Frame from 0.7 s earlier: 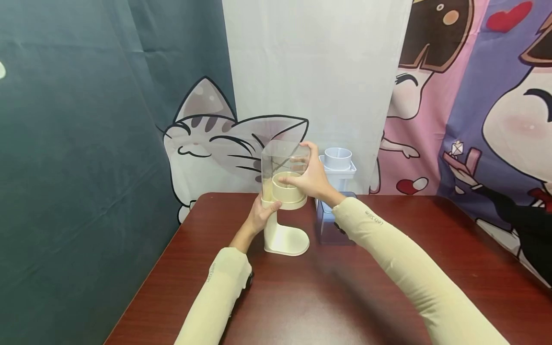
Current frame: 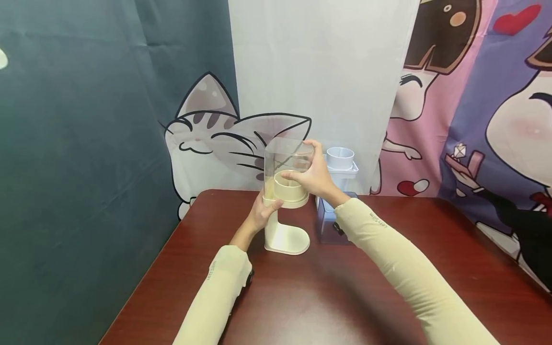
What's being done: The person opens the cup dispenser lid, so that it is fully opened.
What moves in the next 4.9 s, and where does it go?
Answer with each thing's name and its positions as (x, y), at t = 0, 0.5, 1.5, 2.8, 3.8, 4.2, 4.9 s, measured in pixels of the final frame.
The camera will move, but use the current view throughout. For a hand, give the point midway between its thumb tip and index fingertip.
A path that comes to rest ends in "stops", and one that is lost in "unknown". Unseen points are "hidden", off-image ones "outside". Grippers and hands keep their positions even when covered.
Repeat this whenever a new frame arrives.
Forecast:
clear plastic dispenser lid: (287, 170) (287, 170) (288, 169) (292, 167) (305, 154) (311, 156) (318, 171)
right hand: (292, 158) (294, 159) (295, 155) (299, 149) (318, 136) (324, 140) (328, 156)

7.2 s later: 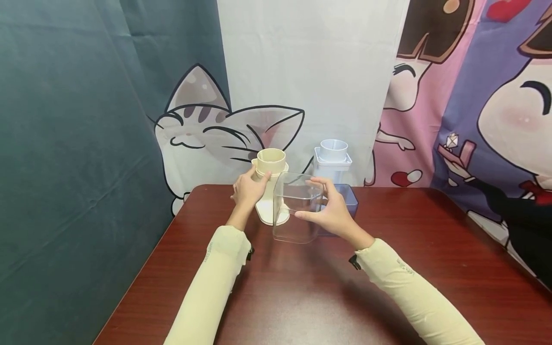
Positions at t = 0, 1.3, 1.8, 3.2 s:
clear plastic dispenser lid: (297, 207) (282, 211) (279, 212) hidden
right hand: (303, 197) (284, 202) (281, 202) unknown

